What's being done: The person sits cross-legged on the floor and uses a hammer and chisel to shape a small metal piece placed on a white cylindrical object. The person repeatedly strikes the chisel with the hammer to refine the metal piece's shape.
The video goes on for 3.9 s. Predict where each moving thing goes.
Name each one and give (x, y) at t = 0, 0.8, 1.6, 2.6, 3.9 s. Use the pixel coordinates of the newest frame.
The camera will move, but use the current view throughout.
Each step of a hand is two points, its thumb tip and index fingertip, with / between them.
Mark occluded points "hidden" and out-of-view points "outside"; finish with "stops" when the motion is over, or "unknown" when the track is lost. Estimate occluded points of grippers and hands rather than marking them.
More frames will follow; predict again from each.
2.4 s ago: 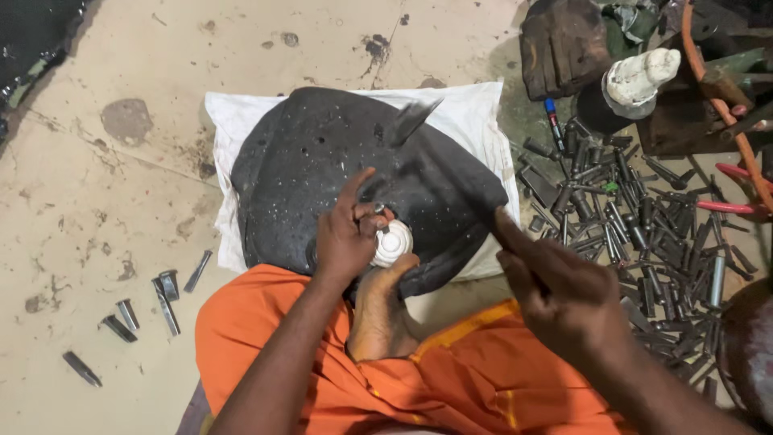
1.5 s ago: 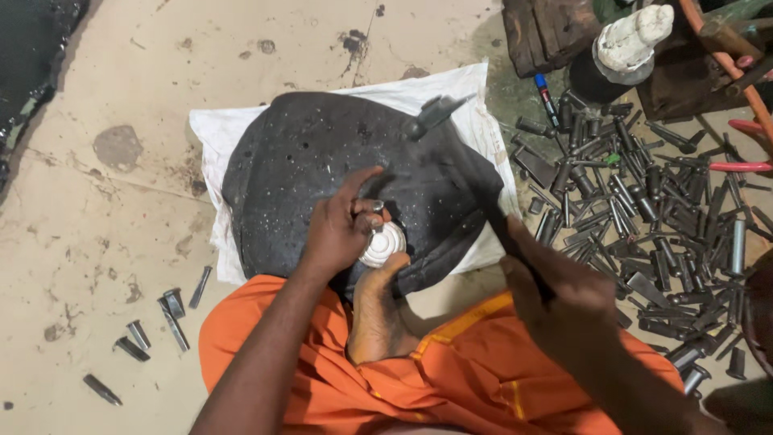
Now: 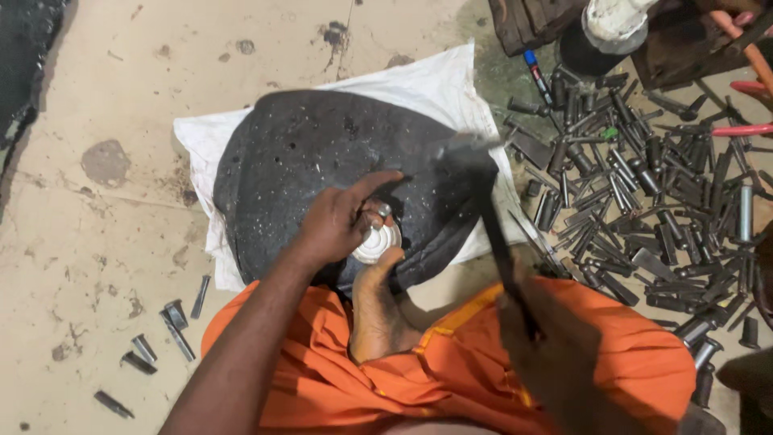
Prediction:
hammer with dark handle: (490, 220) (529, 340) (551, 392) (616, 431) outside
short steel chisel: (383, 213) (412, 313) (490, 375) (552, 416) outside
left hand: (373, 216)/(391, 171) (421, 317)/(419, 301) (490, 373)/(493, 357) (545, 417)/(556, 401) outside
right hand: (497, 304)/(501, 273) (531, 383)/(537, 347) (577, 431)/(573, 407) outside outside

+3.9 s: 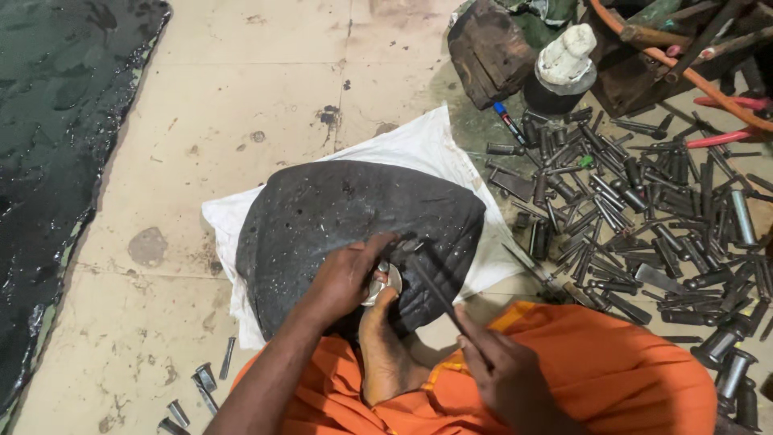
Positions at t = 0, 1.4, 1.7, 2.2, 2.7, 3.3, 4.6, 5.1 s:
hammer with dark handle: (435, 288) (438, 354) (421, 355) (377, 309) (366, 313) (388, 323) (355, 338) (399, 320)
short steel chisel: (382, 271) (305, 314) (317, 315) (323, 320) (321, 311) (320, 309) (308, 315) (239, 330)
left hand: (376, 278)/(391, 235) (322, 319)/(321, 286) (330, 321)/(324, 299) (329, 323)/(323, 301) (327, 313)/(323, 279) (322, 314)/(327, 276) (309, 318)/(327, 282) (253, 325)/(248, 313)
right hand: (466, 344)/(464, 310) (443, 404)/(450, 377) (431, 392)/(434, 363) (393, 374)/(390, 353) (392, 363)/(389, 332) (391, 369)/(396, 341) (366, 383)/(368, 358) (395, 363)/(400, 354)

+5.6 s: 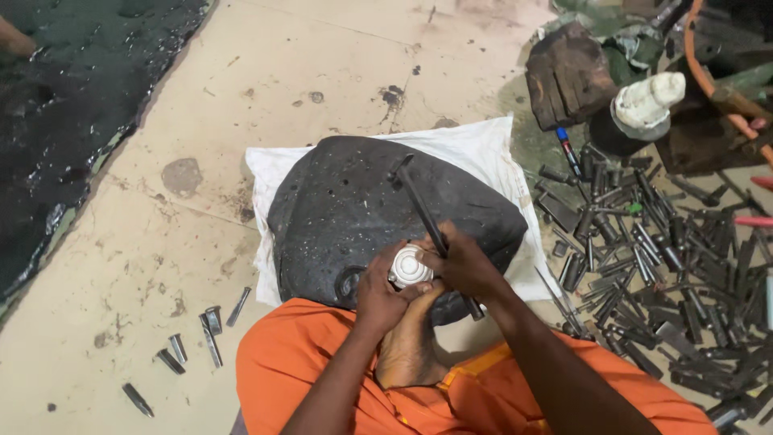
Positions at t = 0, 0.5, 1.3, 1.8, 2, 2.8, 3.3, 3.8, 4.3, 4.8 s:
hammer with dark handle: (425, 215) (485, 141) (506, 77) outside (580, 30) (439, 79) (448, 19) outside outside outside
white ringed cylindrical workpiece: (411, 266) (443, 204) (481, 133) outside outside stops
short steel chisel: (393, 277) (409, 237) (444, 152) outside (410, 1) hidden hidden outside stops
flat-tipped steel chisel: (178, 348) (178, 348) (178, 348) (178, 348) (178, 348) (178, 348) (261, 179) (349, 1) outside outside
left hand: (433, 288)/(406, 243) (450, 243)/(428, 174) (463, 184)/(495, 118) outside outside (46, 100)/(33, 104) outside outside outside outside
right hand: (423, 252)/(433, 246) (473, 194)/(486, 178) (489, 135)/(503, 115) outside (588, 55)/(571, 68) (445, 104)/(442, 126) outside/(463, 22) outside outside unknown

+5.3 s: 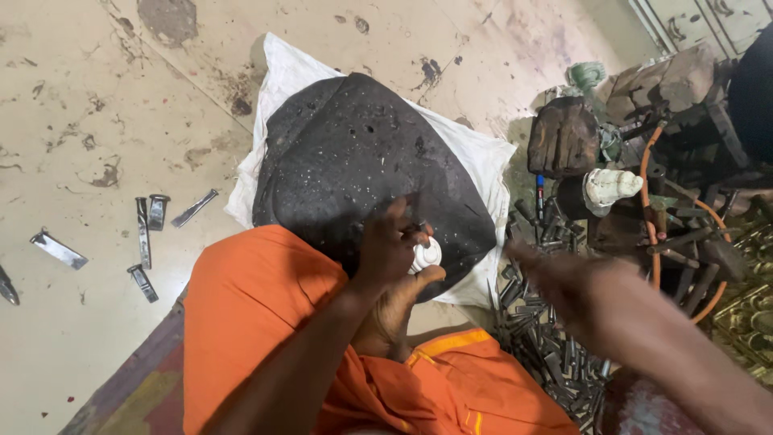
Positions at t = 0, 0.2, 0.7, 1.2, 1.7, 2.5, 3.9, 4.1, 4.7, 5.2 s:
hammer with dark handle: (471, 227) (494, 153) (474, 203) (476, 217) (537, 136) (553, 77) (521, 194) (541, 179) (541, 212) (569, 212)
flat-tipped steel chisel: (418, 232) (419, 225) (422, 215) (424, 211) (429, 196) (436, 186) (448, 194) (452, 197) (466, 208) (478, 219)
left hand: (424, 230)/(423, 198) (425, 227)/(421, 195) (428, 219)/(422, 196) (428, 217)/(420, 197) (433, 197)/(432, 161) (438, 188)/(440, 144) (445, 195)/(461, 152) (450, 198)/(466, 156) (466, 209)/(488, 171) (473, 215)/(503, 185)
right hand: (548, 266)/(530, 226) (548, 261)/(532, 206) (568, 281)/(530, 224) (573, 296)/(539, 229) (616, 230)/(611, 184) (601, 164)/(589, 133) (563, 244)/(554, 225) (581, 232)/(572, 216) (584, 255)/(578, 237) (586, 278)/(583, 257)

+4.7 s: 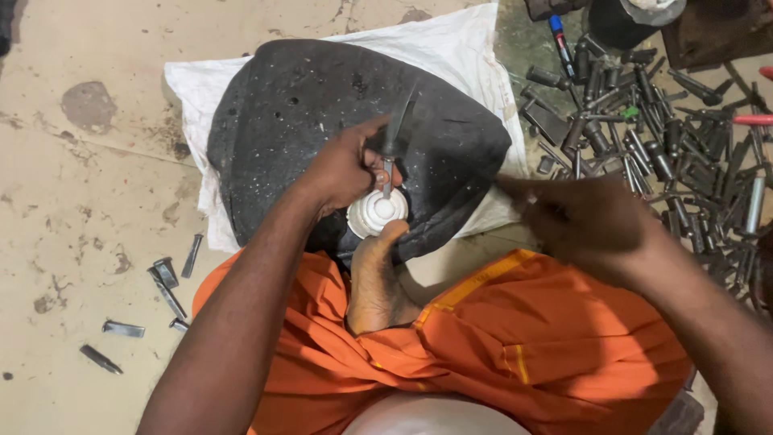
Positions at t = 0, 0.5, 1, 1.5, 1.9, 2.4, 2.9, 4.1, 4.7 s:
hammer with dark handle: (449, 155) (506, 125) (498, 133) (457, 57) (366, 130) (316, 108) (347, 180) (288, 93) (363, 79)
flat-tipped steel chisel: (388, 178) (410, 182) (399, 180) (381, 182) (366, 181) (347, 192) (338, 193) (334, 183) (353, 172)
left hand: (385, 181)/(397, 118) (398, 182)/(426, 122) (396, 182)/(405, 125) (377, 183)/(376, 128) (364, 188)/(351, 138) (347, 195)/(311, 148) (344, 192)/(298, 158) (341, 179)/(299, 148) (356, 175)/(324, 109)
right hand: (529, 187)/(517, 161) (557, 208)/(555, 174) (562, 203)/(549, 174) (520, 158)/(509, 133) (440, 172)/(423, 150) (446, 194)/(427, 169) (480, 219)/(403, 183) (423, 187)/(423, 178) (460, 158)/(444, 126)

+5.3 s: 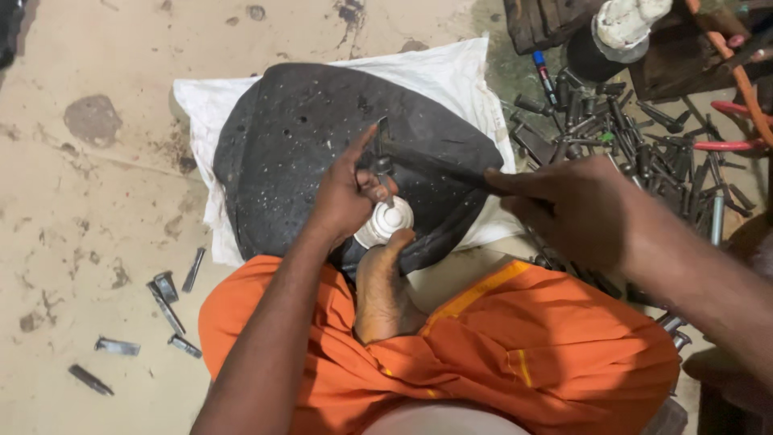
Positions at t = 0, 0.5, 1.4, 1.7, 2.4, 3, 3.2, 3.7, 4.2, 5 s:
hammer with dark handle: (441, 167) (467, 177) (501, 293) (509, 288) (494, 290) (480, 296) (507, 285) (462, 262) (445, 282) (457, 269)
white ringed cylindrical workpiece: (388, 220) (388, 220) (399, 244) (396, 240) (398, 249) (391, 263) (387, 259) (393, 256) (402, 258) (410, 259)
left hand: (383, 194)/(367, 131) (389, 195)/(394, 129) (381, 269)/(413, 217) (410, 262)/(385, 214) (394, 276)/(390, 216) (391, 296)/(413, 241) (395, 289)/(386, 232) (403, 280)/(397, 231) (410, 283)/(408, 233) (421, 279)/(413, 231)
right hand: (513, 183)/(504, 177) (536, 210)/(525, 193) (499, 346)/(491, 340) (503, 340)/(494, 332) (488, 339)/(481, 329) (480, 347)/(473, 344) (495, 329)/(489, 326) (473, 294)/(468, 268) (477, 313)/(456, 280) (473, 302)/(470, 276)

